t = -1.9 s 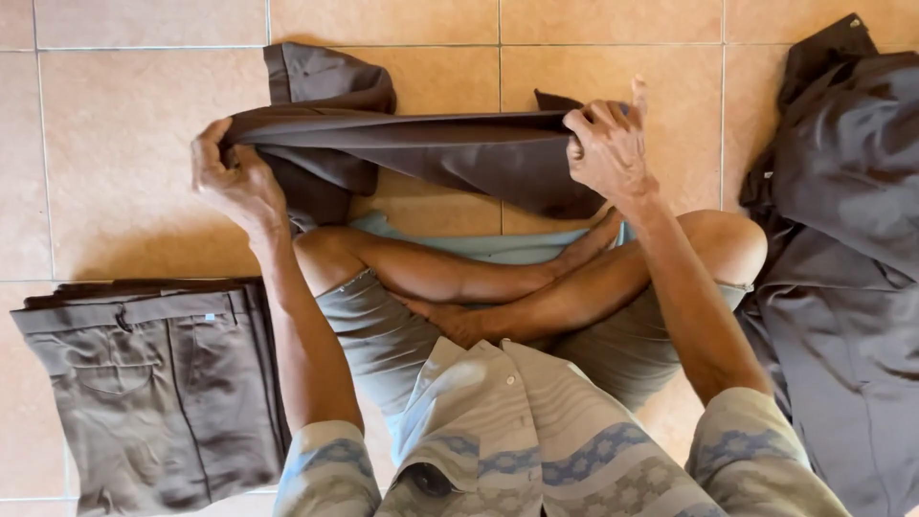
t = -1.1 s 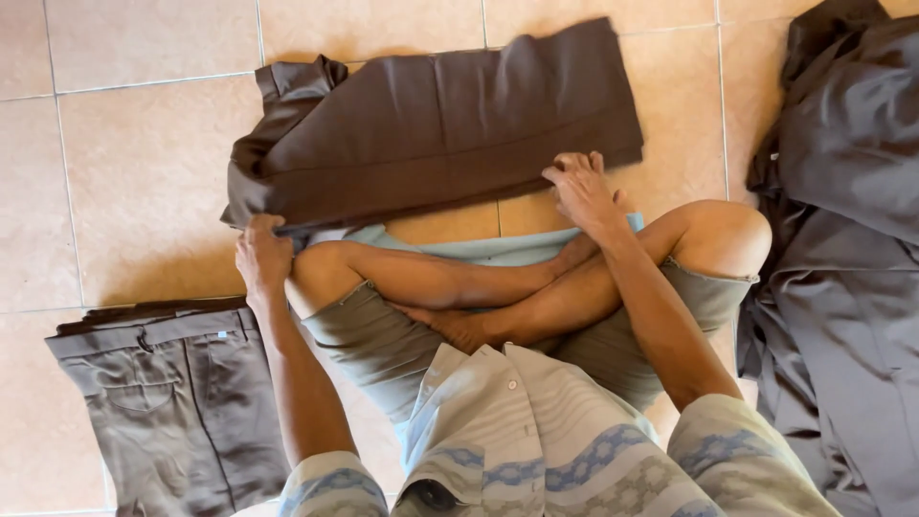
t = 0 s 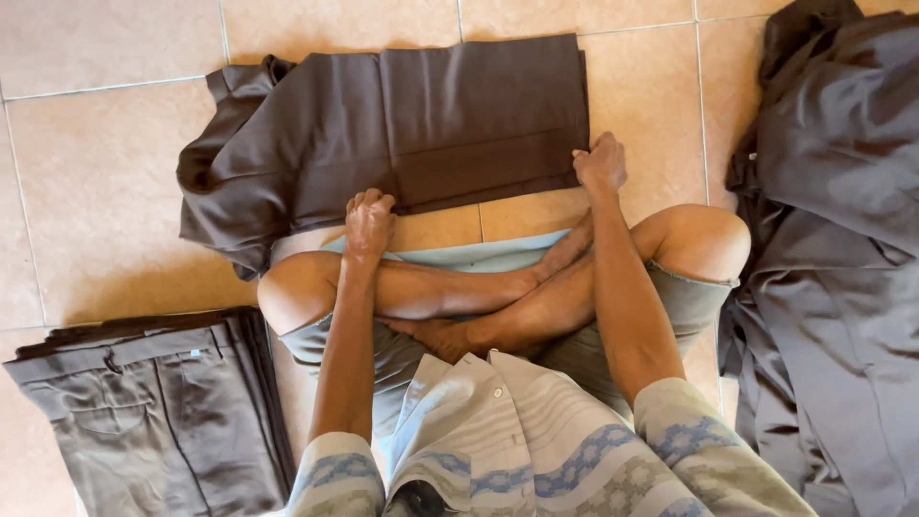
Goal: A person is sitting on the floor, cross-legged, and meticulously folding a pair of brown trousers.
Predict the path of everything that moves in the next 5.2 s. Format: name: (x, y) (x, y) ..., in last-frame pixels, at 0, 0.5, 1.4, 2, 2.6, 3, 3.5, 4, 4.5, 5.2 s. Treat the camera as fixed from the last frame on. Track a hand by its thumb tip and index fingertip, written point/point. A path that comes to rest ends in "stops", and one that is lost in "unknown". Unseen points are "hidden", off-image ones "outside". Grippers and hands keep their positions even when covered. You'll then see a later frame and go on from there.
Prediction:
brown trousers: (388, 136) (393, 135) (387, 142) (369, 146) (403, 143) (428, 141) (426, 142) (384, 152) (381, 150) (449, 141)
left hand: (393, 219)/(391, 207) (393, 211)/(393, 209) (397, 215)/(395, 213) (416, 223)/(415, 195) (418, 224)/(415, 200) (424, 221)/(421, 215) (428, 228)/(441, 200) (442, 234)/(451, 201) (445, 233)/(448, 213) (430, 212)/(405, 177)
right hand: (578, 152)/(596, 148) (598, 146)/(604, 146) (584, 154)/(601, 151) (540, 135)/(543, 125) (595, 113)/(607, 113) (577, 134)/(602, 124) (590, 135)/(590, 131) (451, 146)/(438, 134) (523, 128)/(538, 125) (528, 172)/(555, 146)

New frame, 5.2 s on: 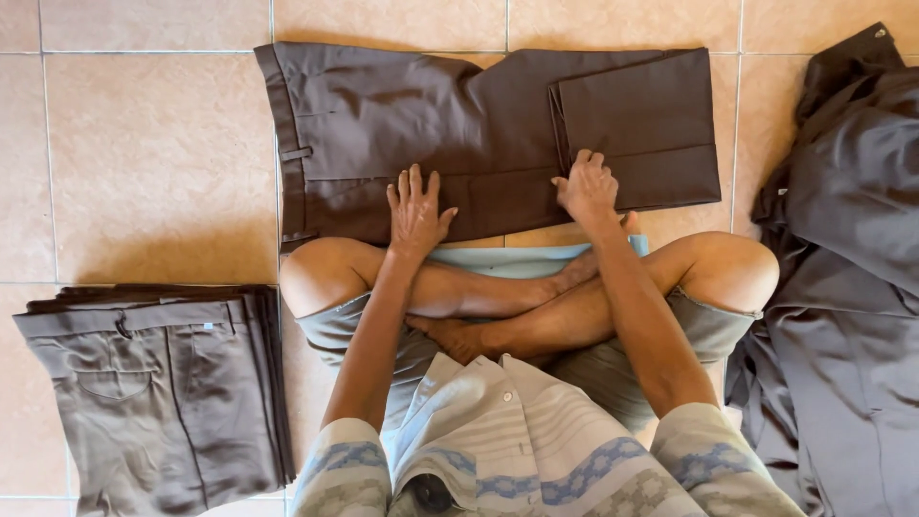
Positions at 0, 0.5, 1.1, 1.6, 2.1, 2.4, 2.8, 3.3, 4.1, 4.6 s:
brown trousers: (481, 144) (477, 141) (476, 140) (457, 140) (447, 139) (442, 134) (440, 137) (443, 137) (370, 135) (400, 133)
left hand: (454, 212)/(434, 175) (449, 204)/(429, 162) (436, 155)/(423, 145) (448, 161)/(423, 114) (519, 170)/(505, 161) (483, 168)/(477, 165) (476, 170)/(472, 169) (471, 172)/(461, 158) (450, 204)/(455, 190) (498, 197)/(494, 201)
right hand: (555, 182)/(584, 160) (559, 162)/(571, 159) (565, 176)/(589, 140) (529, 187)/(552, 145) (564, 149)/(575, 133) (632, 135)/(641, 124) (637, 144)/(660, 147) (629, 145)/(650, 149) (401, 107)/(398, 105) (518, 133)/(529, 133)

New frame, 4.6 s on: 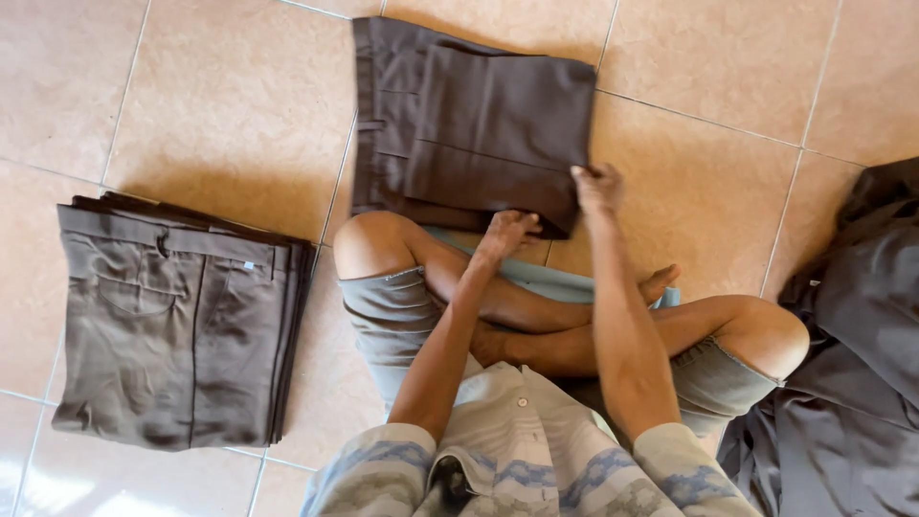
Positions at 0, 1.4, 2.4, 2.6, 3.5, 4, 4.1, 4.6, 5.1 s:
brown trousers: (467, 132) (528, 154) (525, 156) (522, 157) (532, 144) (531, 147) (531, 146) (569, 150) (572, 159)
left hand: (545, 217)/(537, 220) (511, 190)/(489, 149) (593, 240)/(553, 192) (591, 240)/(551, 192) (443, 163)/(415, 163) (450, 173)/(419, 170) (449, 172)/(419, 169) (517, 192)/(517, 177) (596, 326)/(608, 302)
right hand: (575, 164)/(585, 167) (592, 203)/(604, 212) (646, 97)/(647, 102) (653, 94)/(651, 107) (603, 213)/(612, 221) (560, 198)/(589, 174) (560, 198)/(588, 174) (506, 155)/(527, 172) (546, 125)/(575, 118)

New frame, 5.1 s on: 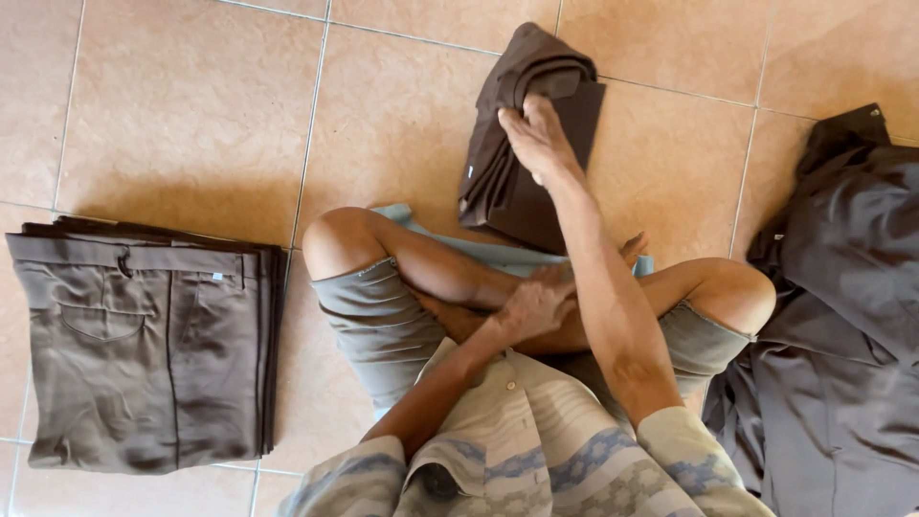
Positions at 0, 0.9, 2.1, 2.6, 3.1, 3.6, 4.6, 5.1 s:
brown trousers: (534, 141) (509, 123) (525, 121) (531, 113) (524, 122) (539, 116) (494, 110) (522, 126)
left hand: (573, 302)/(583, 278) (442, 183)/(433, 167) (451, 183)/(446, 191) (412, 106)/(407, 117) (410, 112)/(408, 121) (474, 219)/(452, 192) (457, 186)/(423, 141) (504, 191)/(464, 141)
right hand: (504, 109)/(533, 99) (566, 196)/(587, 199) (541, 196)/(550, 182) (500, 255)/(507, 244) (500, 251)/(505, 248) (501, 241)/(506, 241) (572, 193)/(577, 197) (535, 175)/(572, 143)

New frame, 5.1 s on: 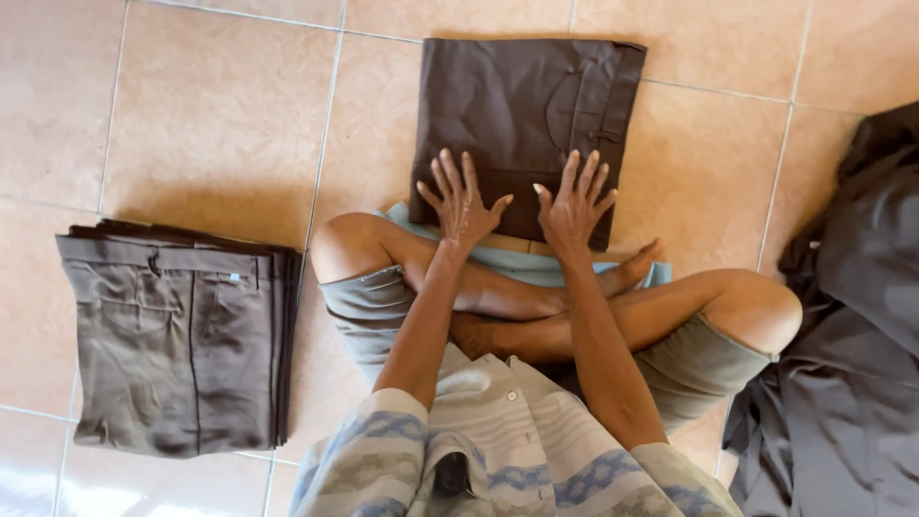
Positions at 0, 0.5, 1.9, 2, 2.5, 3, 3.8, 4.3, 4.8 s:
left hand: (507, 201)/(465, 153) (491, 166)/(450, 138) (507, 206)/(477, 158) (508, 206)/(478, 158) (508, 207)/(478, 158) (495, 193)/(449, 150) (435, 180)/(411, 166) (447, 181)/(437, 165) (443, 181)/(424, 163)
right hand: (539, 186)/(576, 154) (542, 183)/(581, 158) (566, 192)/(566, 182) (571, 185)/(575, 182) (598, 189)/(626, 184) (553, 186)/(576, 158) (610, 190)/(633, 176) (603, 184)/(615, 176) (586, 184)/(600, 173)

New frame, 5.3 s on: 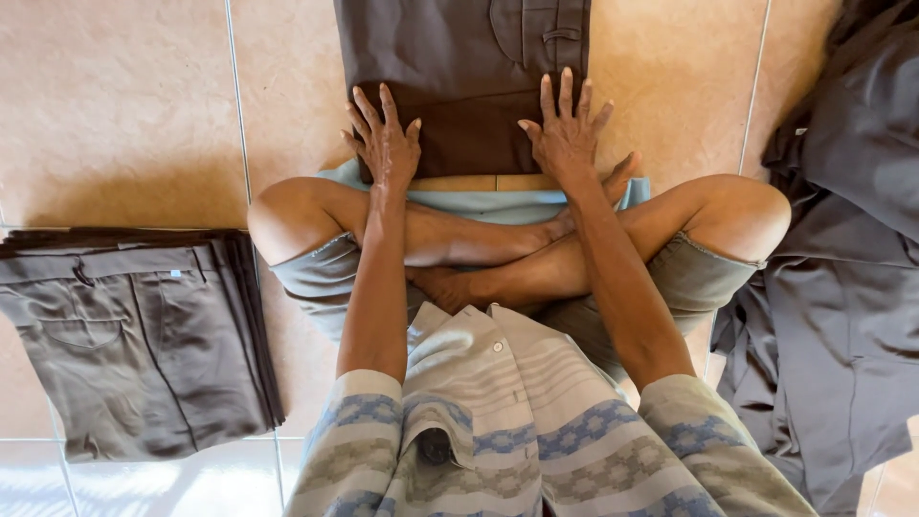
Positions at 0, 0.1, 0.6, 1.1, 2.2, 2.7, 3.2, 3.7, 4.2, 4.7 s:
left hand: (417, 122)/(380, 86) (416, 121)/(380, 86) (420, 123)/(384, 87) (418, 124)/(382, 88) (457, 131)/(417, 86) (457, 131)/(418, 86) (441, 112)/(375, 80) (442, 113)/(376, 81) (361, 134)/(355, 121) (460, 119)/(412, 77)
right hand: (523, 120)/(545, 77) (522, 119)/(545, 75) (552, 103)/(572, 73) (558, 98)/(573, 76) (514, 116)/(535, 75) (568, 103)/(582, 109) (490, 127)/(522, 71) (510, 118)/(542, 67) (566, 98)/(587, 98) (492, 125)/(513, 74)

